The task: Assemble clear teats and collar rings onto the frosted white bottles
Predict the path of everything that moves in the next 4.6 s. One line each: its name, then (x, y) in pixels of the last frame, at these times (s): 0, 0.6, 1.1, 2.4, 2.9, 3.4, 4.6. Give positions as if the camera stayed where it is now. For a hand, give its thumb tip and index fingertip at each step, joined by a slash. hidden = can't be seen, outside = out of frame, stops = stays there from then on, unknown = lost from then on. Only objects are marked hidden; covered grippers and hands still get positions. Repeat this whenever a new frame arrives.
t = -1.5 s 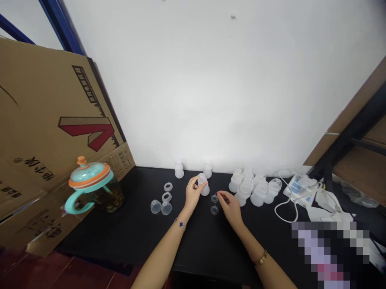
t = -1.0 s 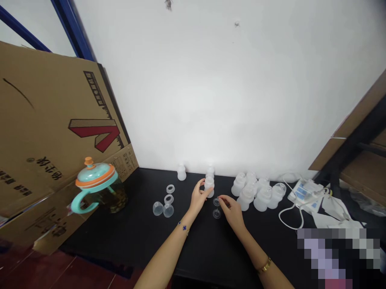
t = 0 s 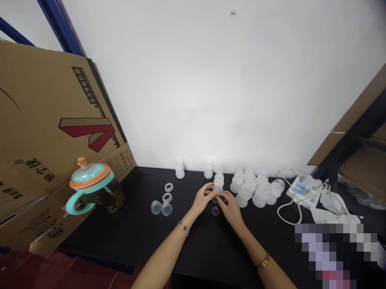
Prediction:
frosted white bottle: (218, 182) (227, 182) stops
left hand: (217, 190)/(215, 184) (220, 194)/(221, 186) (221, 195)/(222, 186) (215, 196)/(214, 197) (214, 203)/(213, 207) (214, 203)/(211, 206) (178, 189)/(179, 183)
right hand: (218, 196)/(215, 196) (218, 196)/(215, 193) (219, 195)/(218, 189) (220, 196)/(219, 194) (219, 203)/(217, 198) stops

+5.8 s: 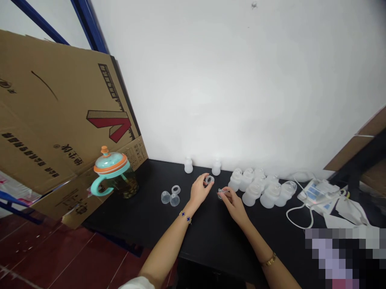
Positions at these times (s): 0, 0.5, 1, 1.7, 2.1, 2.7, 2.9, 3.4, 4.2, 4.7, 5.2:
white collar ring: (209, 180) (212, 179) (216, 183) (222, 186) (223, 188) (223, 190) (224, 190) (224, 190) (222, 189) (223, 190) (226, 188)
clear silicone teat: (220, 193) (221, 191) (224, 192) (225, 190) (224, 190) (223, 190) (224, 190) (224, 190) (222, 190) (223, 190) (226, 187)
left hand: (211, 182)/(209, 175) (214, 181)/(212, 177) (213, 178)/(217, 182) (223, 189)/(221, 184) (226, 194)/(222, 185) (227, 196)/(225, 187) (226, 194)/(225, 188) (224, 189)/(223, 189) (219, 182)/(219, 184) (220, 183)/(221, 186) (223, 186)/(222, 183)
right hand: (222, 193)/(221, 191) (224, 192)/(224, 188) (224, 193)/(225, 188) (227, 191)/(227, 186) (226, 192)/(227, 185) (228, 189)/(228, 184) (228, 189)/(227, 185) (226, 191)/(226, 187) (226, 191)/(225, 187) (223, 194)/(222, 189) (228, 191)/(228, 188)

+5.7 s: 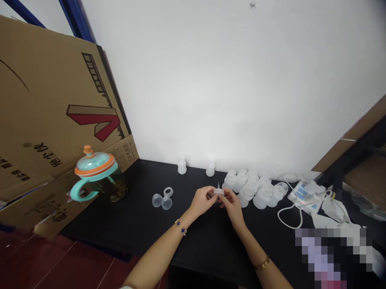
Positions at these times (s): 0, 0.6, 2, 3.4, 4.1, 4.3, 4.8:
left hand: (217, 195)/(220, 194) (217, 196)/(216, 197) (216, 195)/(214, 197) stops
right hand: (219, 193)/(219, 192) (218, 194)/(217, 193) (218, 194)/(216, 196) (219, 194)/(218, 199) (219, 195)/(219, 200) (218, 194)/(217, 198) (218, 193)/(217, 192)

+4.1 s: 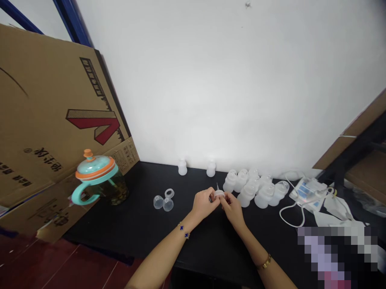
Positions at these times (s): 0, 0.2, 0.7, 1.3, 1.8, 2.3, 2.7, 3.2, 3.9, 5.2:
right hand: (220, 195)/(220, 201) (219, 195)/(218, 199) (219, 194)/(218, 193) (218, 193)/(217, 194) (219, 193)/(217, 198) (219, 194)/(217, 196) (218, 194)/(217, 198) (219, 194)/(219, 199) (219, 195)/(217, 193) (218, 194)/(217, 195)

